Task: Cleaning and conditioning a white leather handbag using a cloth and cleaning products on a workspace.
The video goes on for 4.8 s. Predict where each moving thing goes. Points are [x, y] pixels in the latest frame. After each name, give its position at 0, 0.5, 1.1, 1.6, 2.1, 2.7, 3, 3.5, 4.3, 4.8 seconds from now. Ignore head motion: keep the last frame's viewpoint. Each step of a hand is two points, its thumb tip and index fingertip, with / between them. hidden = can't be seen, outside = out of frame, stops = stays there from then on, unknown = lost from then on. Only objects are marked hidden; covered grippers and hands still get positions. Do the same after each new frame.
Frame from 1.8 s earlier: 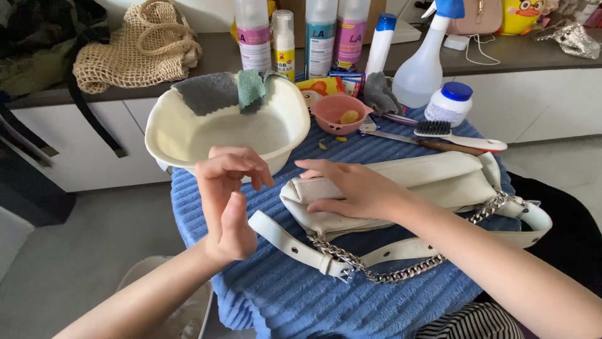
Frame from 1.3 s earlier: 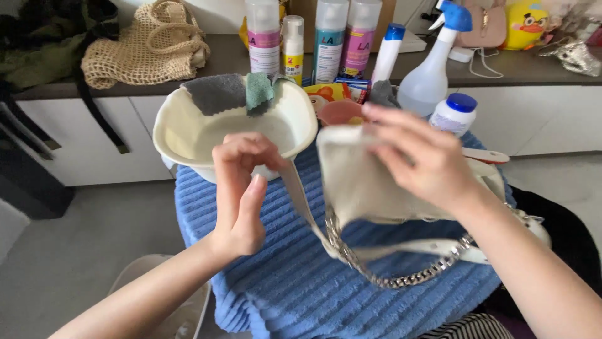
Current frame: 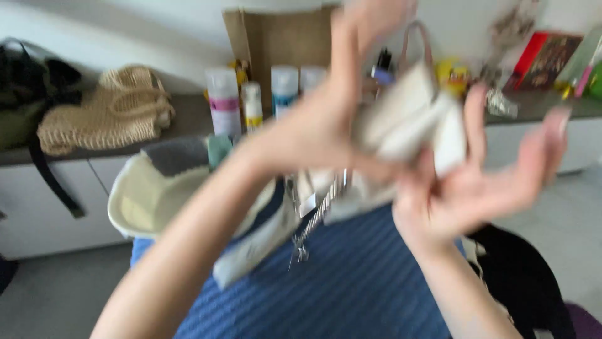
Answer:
white leather handbag with chain and strap: [386, 146] [413, 200] [433, 224] [419, 254] [394, 258] [391, 259] [393, 257] [395, 259] [394, 254] [390, 229]
left hand: [412, 170]/[387, 6] [432, 241]/[403, 126] [422, 234]/[383, 154] [425, 300]/[391, 189] outside/[445, 254] outside/[396, 277] outside/[397, 270] outside/[408, 269] outside/[464, 279] [411, 278]/[372, 228]
right hand: [417, 156]/[536, 132] [474, 270]/[579, 318] [511, 246]/[542, 292] [456, 318]/[495, 333] outside/[444, 311] [479, 338]/[525, 272] outside/[502, 294] outside/[550, 326] [509, 303]/[563, 269] [489, 227]/[562, 185]

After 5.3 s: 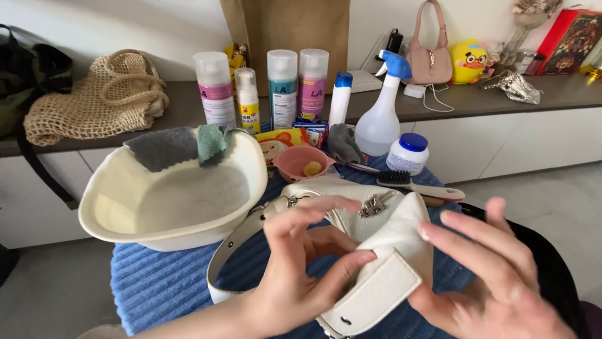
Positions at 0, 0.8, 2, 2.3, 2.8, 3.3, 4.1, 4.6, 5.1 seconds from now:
white leather handbag with chain and strap: [372, 226] [373, 227] [376, 229] [376, 231] [377, 244] [368, 246] [370, 243] [371, 230] [358, 206]
left hand: [365, 258]/[322, 223] [371, 275]/[322, 263] [382, 318]/[361, 274] [362, 293]/[353, 254] [378, 318]/[356, 231] [376, 313]/[344, 218] [333, 277]/[290, 180] [328, 264]/[272, 164] [330, 260]/[282, 168]
right hand: [407, 280]/[440, 227] [487, 309]/[438, 259] [404, 288]/[432, 272] [391, 313]/[368, 283] outside/[358, 314] [381, 335]/[358, 319] outside [394, 315]/[398, 302] [387, 244]/[374, 201]

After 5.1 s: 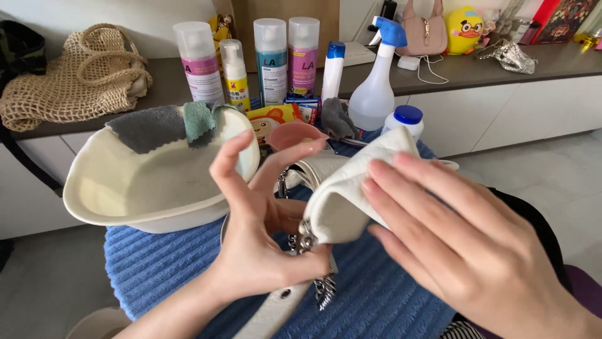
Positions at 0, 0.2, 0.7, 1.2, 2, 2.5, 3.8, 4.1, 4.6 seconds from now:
white leather handbag with chain and strap: [353, 184] [360, 187] [368, 180] [302, 125] [397, 169] [377, 192] [483, 183] [390, 208] [352, 194]
left hand: [324, 241]/[268, 145] [321, 243]/[263, 141] [321, 223]/[237, 120] [200, 196]/outside [230, 245]/[176, 155] [364, 260]/[373, 153] [394, 145]/[389, 53] [359, 260]/[337, 206] [341, 228]/[350, 187]
right hand: [384, 222]/[370, 177] [379, 210]/[381, 159] [364, 214]/[365, 185] [381, 182]/[393, 151] [480, 142]/[487, 136] [414, 166]/[421, 158] [545, 238]/[548, 217] [422, 222]/[441, 168] [369, 218]/[361, 147]

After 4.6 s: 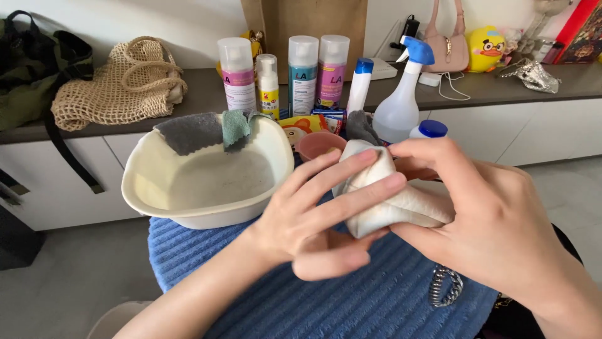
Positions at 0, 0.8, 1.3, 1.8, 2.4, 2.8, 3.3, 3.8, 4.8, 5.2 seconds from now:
white leather handbag with chain and strap: [390, 193] [381, 204] [364, 199] [360, 198] [351, 211] [349, 214] [351, 215] [346, 210] [345, 221] [344, 217]
left hand: [380, 223]/[391, 185] [331, 215]/[342, 206] [359, 245]/[336, 197] [357, 282]/[346, 239] [341, 286]/[340, 234] [323, 274]/[346, 251] [300, 279]/[327, 256] [314, 270]/[319, 254] outside/[323, 316] [287, 259]/[281, 254]
right hand: [403, 217]/[401, 151] [372, 158]/[339, 145] [331, 156]/[332, 164] [336, 174]/[330, 179] [330, 189]/[328, 189] [327, 184]/[325, 188] [336, 177]/[332, 178] [313, 183]/[315, 183] [303, 218]/[290, 179] [324, 286]/[295, 243]

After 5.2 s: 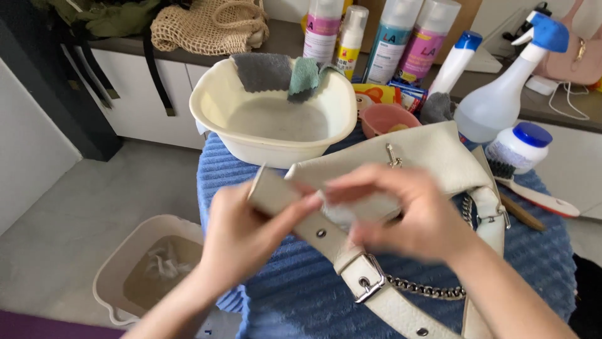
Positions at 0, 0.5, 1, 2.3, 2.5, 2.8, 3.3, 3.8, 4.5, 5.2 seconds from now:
white leather handbag with chain and strap: [390, 179] [396, 179] [387, 170] [382, 160] [384, 163] [394, 165] [391, 159] [380, 156] [397, 158] [396, 167]
left hand: [315, 202]/[311, 197] [367, 82]/[435, 99] [357, 93]/[423, 120] [304, 62]/[343, 88] [270, 53]/[308, 68] [321, 64]/[319, 45] [403, 244]/[398, 164] [363, 141]/[359, 154] [379, 151]/[378, 160] [365, 151]/[361, 172]
right hand: [347, 238]/[328, 189] [379, 232]/[343, 187] [355, 208]/[337, 161] [348, 235]/[347, 221] [351, 215]/[341, 169] [373, 200]/[366, 199] [382, 190]/[378, 200] [400, 163]/[382, 156] [417, 177]/[400, 169] [496, 205]/[470, 186]

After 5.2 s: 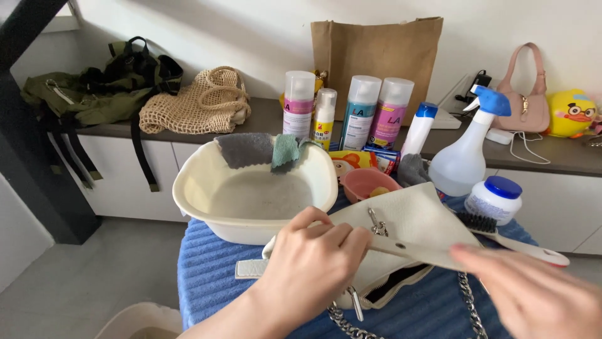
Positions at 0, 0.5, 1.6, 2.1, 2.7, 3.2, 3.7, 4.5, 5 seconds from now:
white leather handbag with chain and strap: [381, 240] [382, 247] [394, 247] [397, 244] [390, 243] [388, 242] [384, 241] stops
left hand: [349, 228]/[349, 250] [401, 213]/[417, 203] [420, 233]/[426, 251] [438, 269]/[461, 269] [444, 287]/[448, 300] [439, 289]/[431, 291] [436, 280]/[430, 290] [435, 287]/[413, 299] [440, 289]/[432, 300]
right hand: [484, 271]/[454, 253] [457, 217]/[442, 206] [424, 260]/[415, 238] [452, 261]/[451, 255] [435, 296]/[457, 268] [439, 276]/[438, 261] [430, 278]/[430, 251] [454, 272]/[463, 296] [437, 274]/[439, 245]

